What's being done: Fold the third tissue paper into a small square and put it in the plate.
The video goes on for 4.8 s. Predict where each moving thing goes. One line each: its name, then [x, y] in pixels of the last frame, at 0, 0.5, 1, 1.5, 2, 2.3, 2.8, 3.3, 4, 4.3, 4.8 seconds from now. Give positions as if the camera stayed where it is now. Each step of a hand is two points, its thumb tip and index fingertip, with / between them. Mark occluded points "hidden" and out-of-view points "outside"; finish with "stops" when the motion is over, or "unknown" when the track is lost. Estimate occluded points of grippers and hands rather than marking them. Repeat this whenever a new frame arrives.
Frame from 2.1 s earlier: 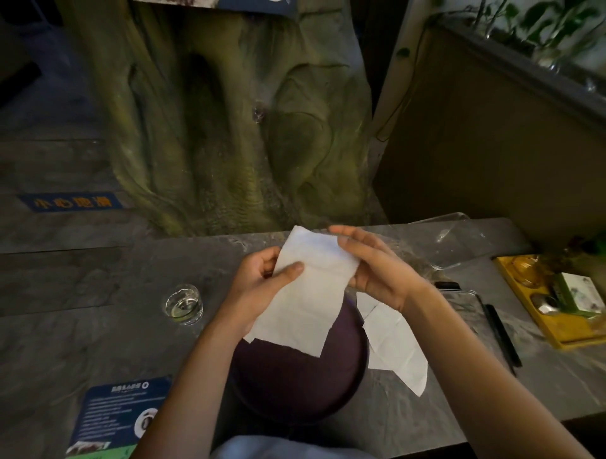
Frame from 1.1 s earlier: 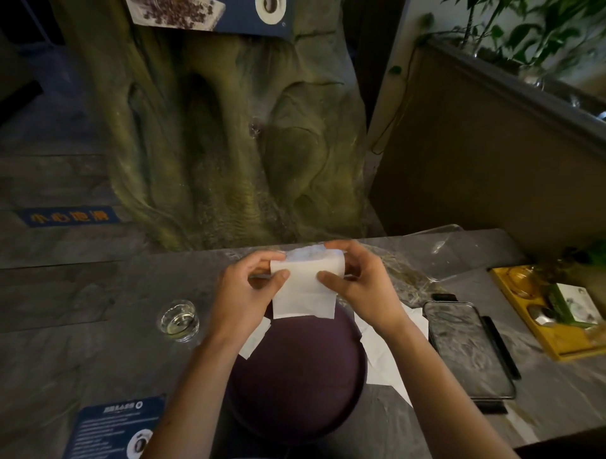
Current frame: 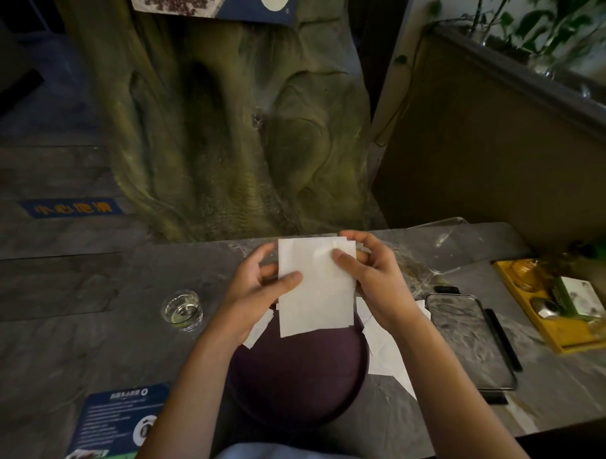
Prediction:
white tissue paper: [317, 285] [317, 278] [320, 289] [311, 292] [307, 309] [284, 314] [257, 363] [250, 370] [257, 376] stops
left hand: [302, 275]/[292, 245] [296, 282]/[295, 258] [279, 273]/[296, 272] [289, 285]/[295, 266] [291, 303]/[296, 301] [271, 322]/[271, 316] [245, 368]/[240, 367] [240, 377]/[230, 374] [247, 386]/[245, 370] [247, 390]/[245, 372] [279, 371]/[281, 357]
right hand: [334, 254]/[337, 238] [333, 274]/[328, 255] [344, 274]/[336, 272] [329, 279]/[330, 257] [311, 285]/[317, 268] [292, 317]/[291, 310] [270, 364]/[268, 357] [262, 365]/[261, 358] [268, 369]/[267, 363] [268, 375]/[270, 363] [329, 362]/[330, 354]

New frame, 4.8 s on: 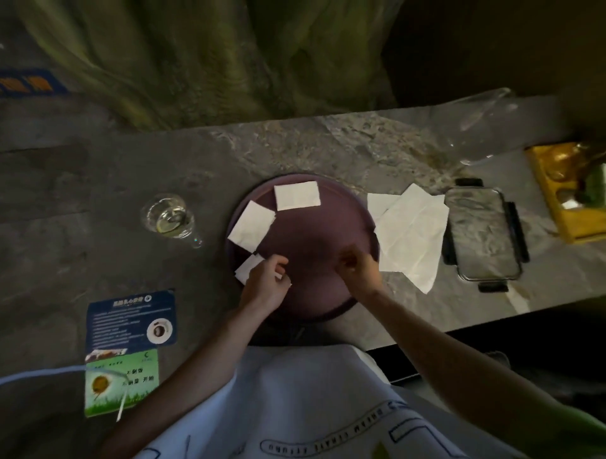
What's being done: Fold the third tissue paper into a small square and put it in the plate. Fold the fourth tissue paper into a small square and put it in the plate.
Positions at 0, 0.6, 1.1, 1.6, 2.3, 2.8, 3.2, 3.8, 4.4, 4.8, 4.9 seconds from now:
white tissue paper: [413, 234] [413, 234] [417, 232] [417, 231] [400, 230] [348, 240] [300, 248] [305, 222] [333, 212] [315, 205] [313, 201]
left hand: [288, 276]/[290, 262] [384, 255]/[373, 240] [390, 236]/[375, 225] [382, 231]/[378, 230] [371, 207]/[380, 209] [334, 208]/[336, 209] [291, 206]/[294, 215] [240, 196]/[246, 198] [281, 210]/[285, 194] [254, 196]/[262, 189] [251, 193]/[260, 187]
right hand: [341, 266]/[342, 258] [437, 251]/[445, 246] [441, 243]/[448, 239] [441, 246]/[445, 241] [424, 235]/[432, 225] [371, 206]/[375, 182] [344, 223]/[324, 195] [363, 205]/[343, 193] [373, 167]/[353, 159] [375, 171]/[354, 148] [378, 176]/[356, 146]

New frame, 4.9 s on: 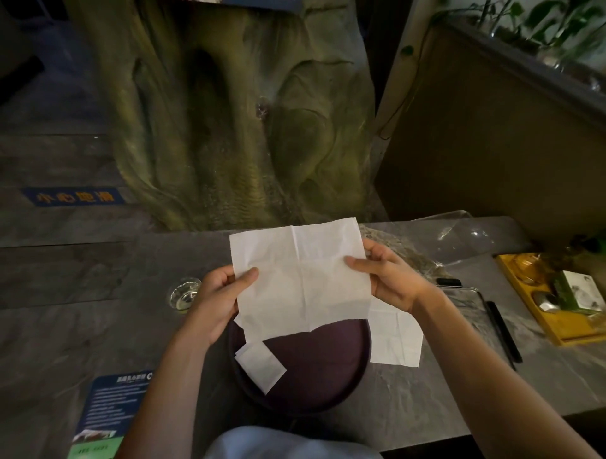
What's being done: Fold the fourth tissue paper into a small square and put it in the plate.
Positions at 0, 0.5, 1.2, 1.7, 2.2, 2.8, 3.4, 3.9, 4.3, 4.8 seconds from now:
white tissue paper: [301, 278] [299, 269] [303, 268] [303, 265] [304, 276] [295, 271] [302, 264] [306, 262] [306, 264] [318, 271]
left hand: [257, 271]/[265, 268] [254, 263]/[250, 249] [260, 266]/[261, 255] [254, 254]/[254, 254] [259, 260]/[255, 245] [261, 270]/[258, 251] [261, 280]/[262, 258] [255, 258]/[260, 262] [250, 262]/[258, 254] [317, 288]/[320, 258]
right hand: [346, 262]/[332, 242] [350, 260]/[353, 226] [349, 261]/[346, 249] [350, 250]/[350, 252] [351, 240]/[349, 242] [343, 280]/[332, 237] [348, 266]/[341, 250] [350, 248]/[350, 249] [354, 246]/[349, 240] [330, 237]/[318, 223]

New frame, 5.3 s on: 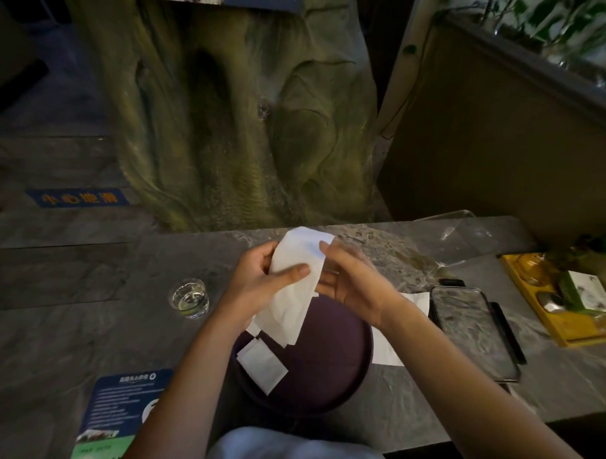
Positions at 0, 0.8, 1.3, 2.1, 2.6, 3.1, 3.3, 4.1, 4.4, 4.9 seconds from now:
white tissue paper: [294, 284] [304, 279] [302, 273] [306, 286] [303, 280] [307, 281] [306, 279] [310, 309] [303, 337] [316, 372]
left hand: [315, 269]/[300, 252] [301, 265]/[301, 241] [294, 262]/[293, 250] [294, 261]/[294, 247] [293, 269]/[292, 255] [296, 274]/[292, 263] [299, 278]/[295, 262] [294, 324]/[291, 308] [294, 355]/[289, 344] [302, 366]/[292, 340]
right hand: [316, 247]/[307, 244] [312, 269]/[318, 228] [315, 260]/[311, 244] [318, 256]/[316, 250] [315, 268]/[316, 257] [318, 273]/[319, 262] [315, 271]/[317, 257] [320, 316]/[321, 307] [315, 344]/[312, 335] [324, 364]/[319, 357]

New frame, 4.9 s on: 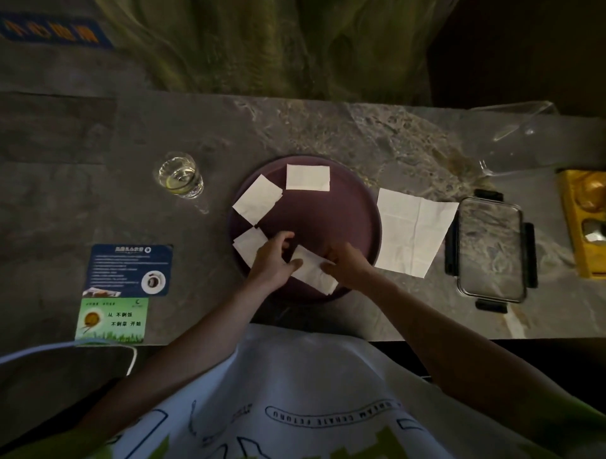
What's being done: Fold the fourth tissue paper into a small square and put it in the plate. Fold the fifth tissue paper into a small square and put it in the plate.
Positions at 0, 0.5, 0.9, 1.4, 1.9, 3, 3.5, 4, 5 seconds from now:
white tissue paper: [313, 270] [323, 278] [331, 275] stops
white tissue paper: [413, 231] [413, 231] [413, 231] [413, 231] [413, 231] [406, 242] [414, 231] [439, 213] [331, 224]
left hand: [300, 262]/[292, 235] [310, 270]/[310, 266] [317, 268]/[318, 265] [322, 268]/[323, 262] [332, 260]/[325, 246] [408, 215]/[409, 192] [417, 207]/[415, 200] [409, 193]/[389, 172] [277, 218]/[276, 200]
right hand: [323, 263]/[319, 256] [334, 268]/[327, 258] [347, 264]/[344, 252] [359, 259]/[354, 251] [362, 248]/[363, 243] [423, 217]/[427, 195] [434, 204]/[429, 203] [454, 187]/[459, 187] [387, 207]/[384, 198]

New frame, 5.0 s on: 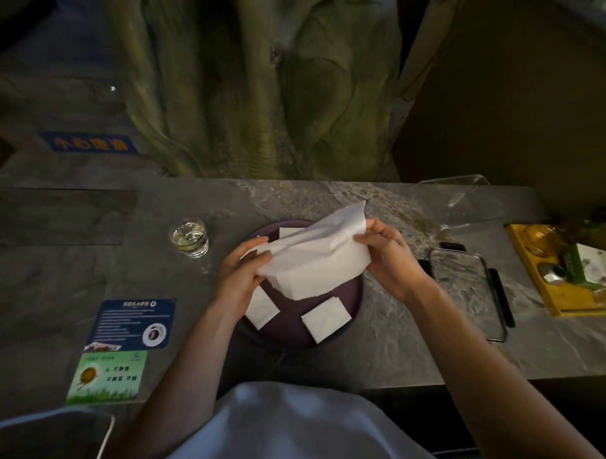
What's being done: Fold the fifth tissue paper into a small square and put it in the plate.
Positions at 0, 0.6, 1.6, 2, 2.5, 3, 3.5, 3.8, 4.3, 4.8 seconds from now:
white tissue paper: [313, 256] [299, 249] [295, 226] [294, 215] [305, 223] [327, 226] [305, 229] [294, 222] [300, 217] [300, 223]
left hand: [271, 255]/[270, 240] [252, 239]/[250, 225] [249, 220]/[246, 201] [246, 205]/[247, 200] [250, 206]/[251, 199] [295, 244]/[297, 215] [290, 226]/[292, 216] [288, 211]/[275, 173] [287, 214]/[289, 198] [288, 210]/[286, 209]
right hand: [354, 237]/[350, 229] [347, 233]/[345, 214] [342, 220]/[342, 206] [344, 208]/[343, 205] [353, 197]/[350, 199] [318, 195]/[312, 196] [340, 175]/[318, 182] [334, 209]/[329, 187] [315, 224]/[318, 197] [324, 210]/[324, 210]

